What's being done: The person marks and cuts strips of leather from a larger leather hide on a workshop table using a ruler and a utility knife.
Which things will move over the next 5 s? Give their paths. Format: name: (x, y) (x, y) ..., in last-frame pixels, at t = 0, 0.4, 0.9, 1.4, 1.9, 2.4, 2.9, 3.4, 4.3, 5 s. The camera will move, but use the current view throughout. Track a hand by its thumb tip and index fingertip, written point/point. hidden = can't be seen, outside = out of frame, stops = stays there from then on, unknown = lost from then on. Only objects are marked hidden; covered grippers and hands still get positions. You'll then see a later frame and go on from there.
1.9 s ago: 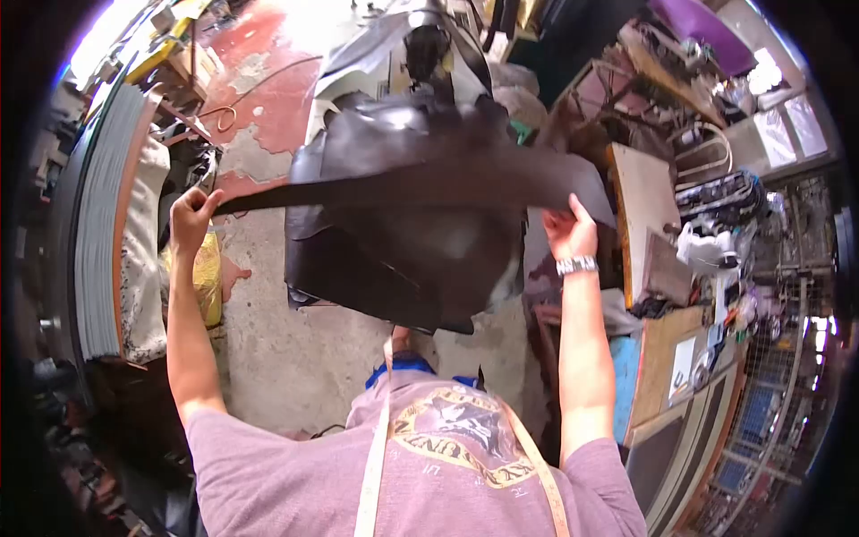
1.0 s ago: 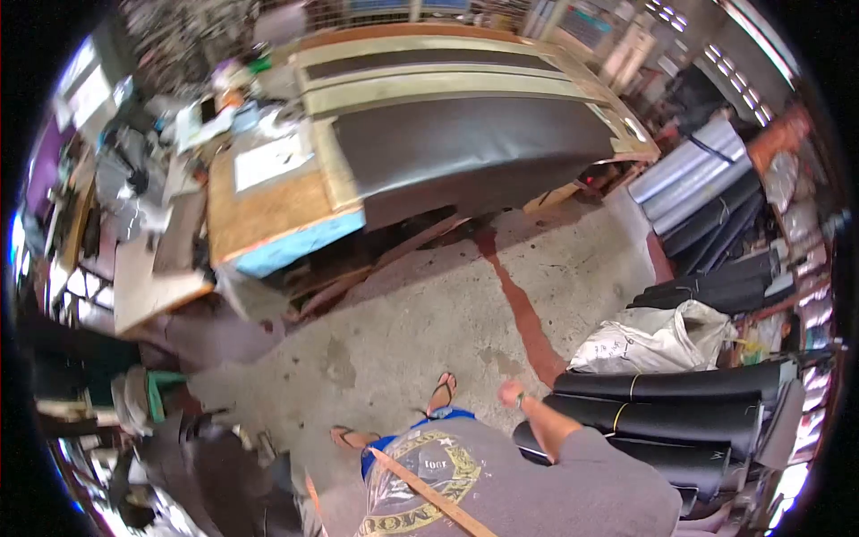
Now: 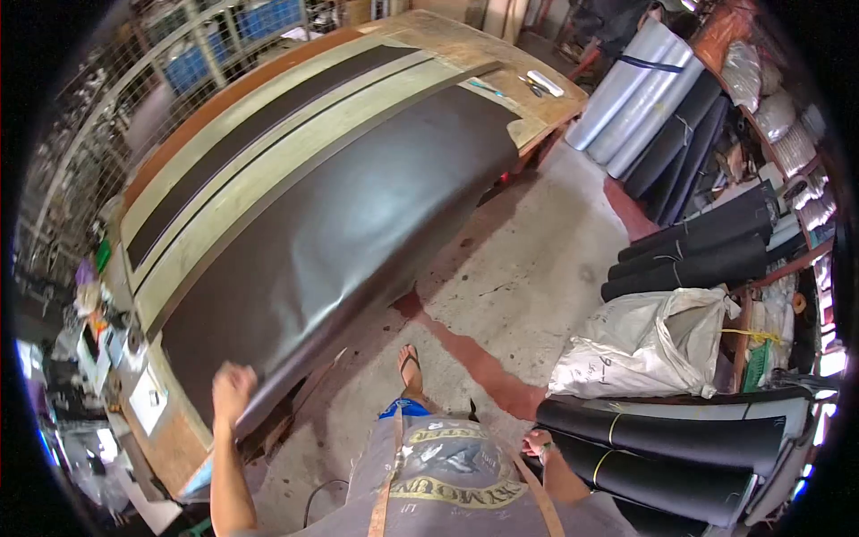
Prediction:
large dark brown leather hide: (342, 242) (342, 242) (342, 242) (342, 242) (342, 242) (342, 242) (383, 246) (388, 242) (331, 277) (374, 226)
long metal ruler: (298, 170) (298, 170) (298, 170) (298, 170) (357, 161) (351, 132) (333, 62) (351, 47) (259, 142) (365, 131)
left hand: (257, 382)/(246, 388) (349, 195)/(317, 188) (408, 151)/(375, 149) (403, 152)/(377, 149) (400, 154)/(379, 144) (401, 155)/(378, 145) (314, 162)/(293, 160) (303, 156)/(286, 168) (296, 132)/(282, 137) (410, 141)/(382, 132)
right hand: (524, 436)/(525, 437) (550, 319)/(549, 317) (464, 97)/(460, 94) (441, 91)/(437, 86) (444, 91)/(441, 80) (441, 57)/(428, 51) outside outside outside (442, 61)/(434, 50)

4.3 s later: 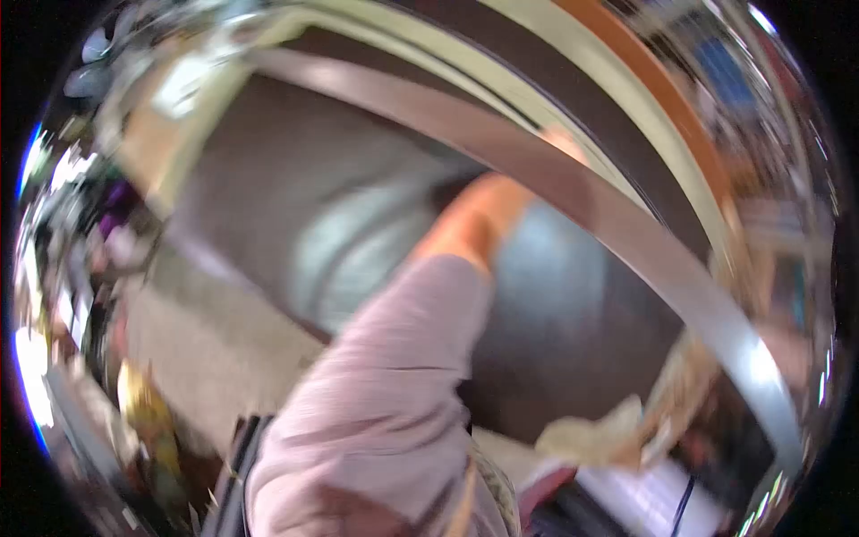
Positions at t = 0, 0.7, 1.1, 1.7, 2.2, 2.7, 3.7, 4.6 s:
large dark brown leather hide: (416, 235) (493, 280) (440, 241) (440, 241) (440, 241) (393, 218) (444, 234) (545, 294)
long metal ruler: (550, 175) (658, 337) (605, 294) (546, 267) (496, 212) (482, 206) stops
left hand: (588, 187)/(578, 163) (572, 366)/(587, 330) (574, 369)/(577, 337) (575, 361)/(577, 330) (478, 231)/(460, 184) (320, 30)/(295, 29) (325, 14)/(310, 13) (559, 165)/(531, 121)

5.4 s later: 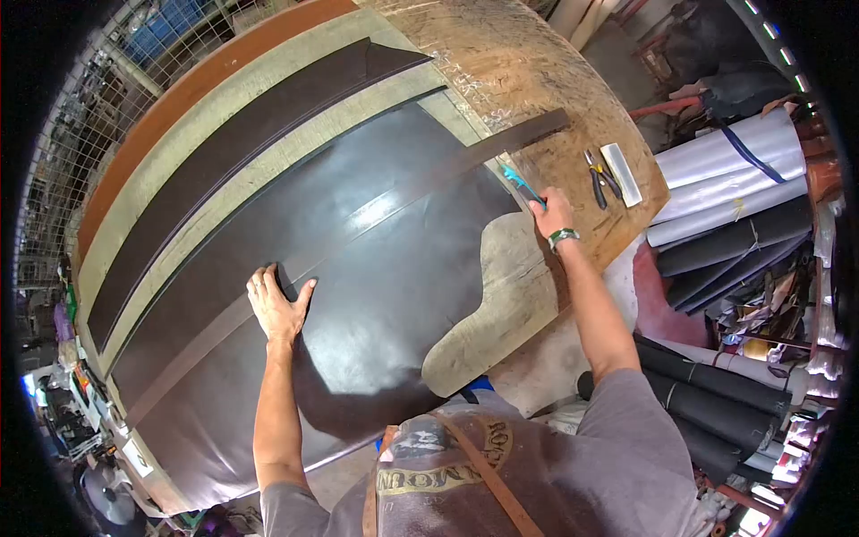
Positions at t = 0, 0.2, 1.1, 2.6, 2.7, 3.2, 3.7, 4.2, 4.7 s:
large dark brown leather hide: (336, 289) (336, 289) (211, 394) (206, 386) (208, 385) (300, 313) stops
teal utility knife: (523, 187) (561, 195) (562, 212) (562, 212) (562, 212) (562, 212) (562, 212) (562, 212) (565, 198)
left hand: (311, 281)/(272, 265) (310, 280)/(275, 269) (161, 457)/(157, 466) (134, 426)/(130, 433) (131, 402)/(121, 404) (168, 309)/(139, 305) (175, 293)/(146, 287) (250, 342)/(216, 315) (300, 301)/(254, 280)
right hand: (533, 203)/(543, 197) (556, 214)/(563, 212) (414, 329)/(457, 309) (399, 343)/(427, 334) (339, 345)/(357, 321) (235, 343)/(247, 303) (251, 357)/(262, 315) (253, 358)/(261, 318) (567, 211)/(573, 210)

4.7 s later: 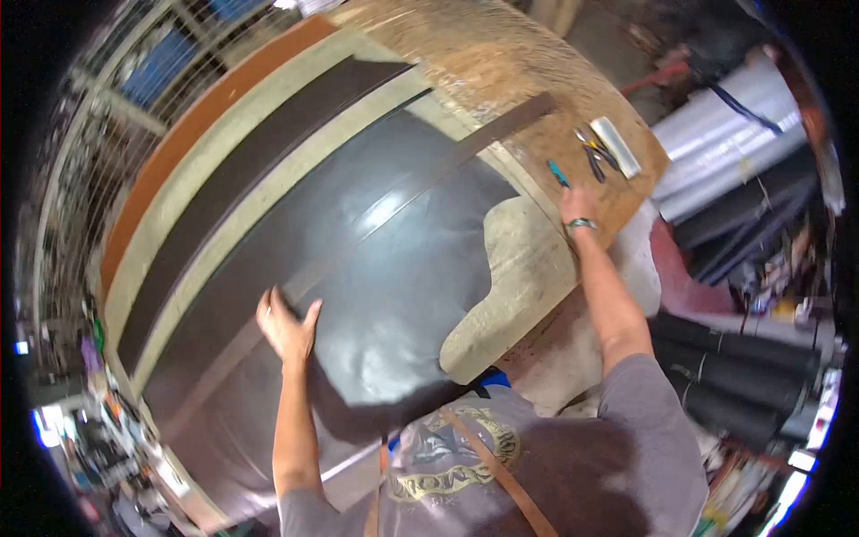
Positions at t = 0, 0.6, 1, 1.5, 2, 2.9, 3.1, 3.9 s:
teal utility knife: (560, 176) (589, 158) (587, 178) (361, 259) (161, 355) (148, 427) (148, 427) (173, 393)
left hand: (317, 303)/(273, 289) (400, 244)/(351, 226) (395, 254)/(350, 236) (214, 457)/(204, 468) (183, 438)/(171, 445) (174, 429)/(166, 442) (175, 429)/(166, 442) (182, 422)/(165, 438)
right hand: (563, 189)/(570, 187) (567, 153)/(572, 162) (571, 163)/(565, 173) (499, 200)/(504, 202) (158, 362)/(171, 347) (152, 441)/(156, 432) (154, 441)/(157, 434) (183, 397)/(183, 394)

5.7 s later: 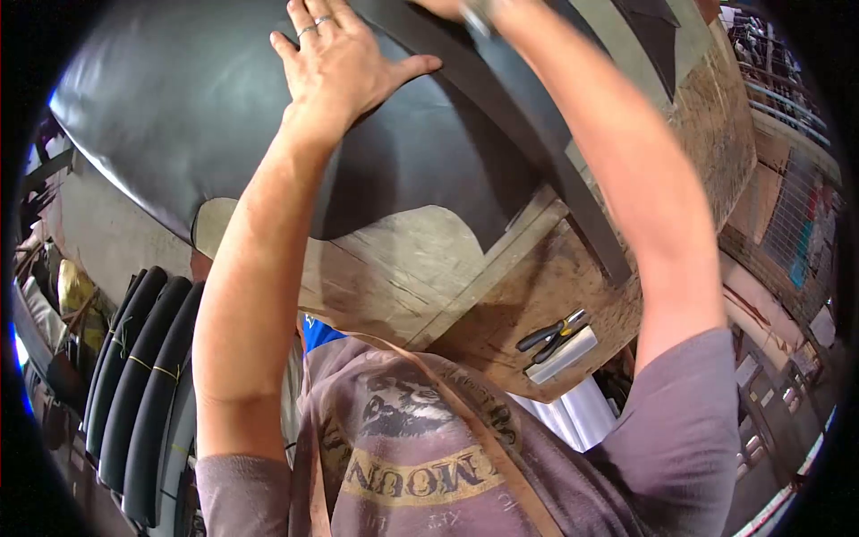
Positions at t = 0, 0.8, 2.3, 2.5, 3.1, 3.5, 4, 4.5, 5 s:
teal utility knife: hidden (438, 216) (479, 234) (479, 234) (479, 234) (479, 234) (479, 234) (479, 234) (494, 232)
left hand: (427, 60)/outside (350, 75)/outside (200, 7)/(248, 22) unknown
right hand: (452, 6)/outside (436, 255)/(469, 229) outside unknown

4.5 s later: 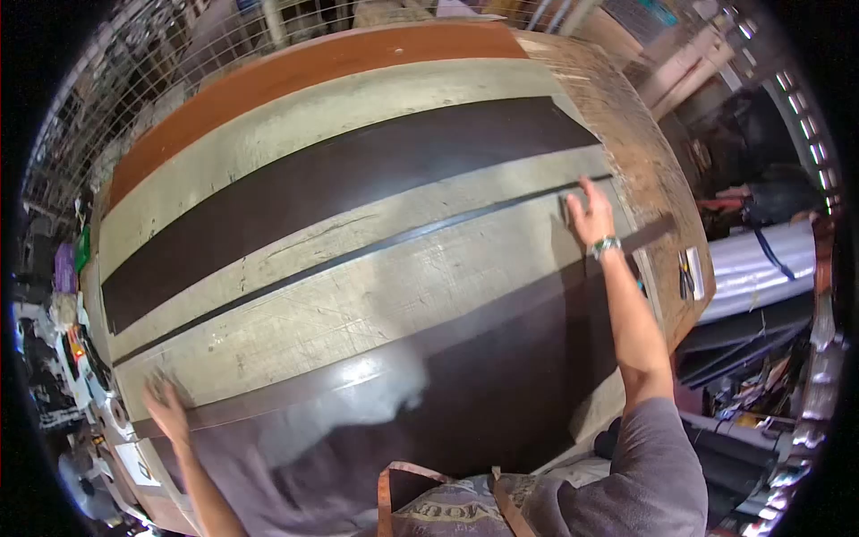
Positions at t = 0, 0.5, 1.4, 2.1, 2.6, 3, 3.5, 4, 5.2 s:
large dark brown leather hide: (389, 423) (389, 423) (389, 423) (416, 411) (426, 381) (446, 387) (429, 390) (429, 390) (474, 327)
long metal ruler: (389, 360) (389, 360) (398, 314) (412, 285) (523, 377) (644, 339) (417, 321) (439, 323) (507, 282)
teal utility knife: (640, 286) (640, 290) (646, 332) stops
left hand: (166, 386)/(146, 379) (466, 418)/(431, 404) (525, 415)/(489, 407) (366, 381)/(330, 369) (327, 311)/(316, 306) (447, 329)/(411, 308) (531, 354)/(507, 347) (525, 349)/(499, 348) (467, 274)/(422, 251)
right hand: (575, 196)/(585, 179) (629, 323)/(631, 304) (650, 245)/(642, 222) (802, 152)/(793, 126) unknown

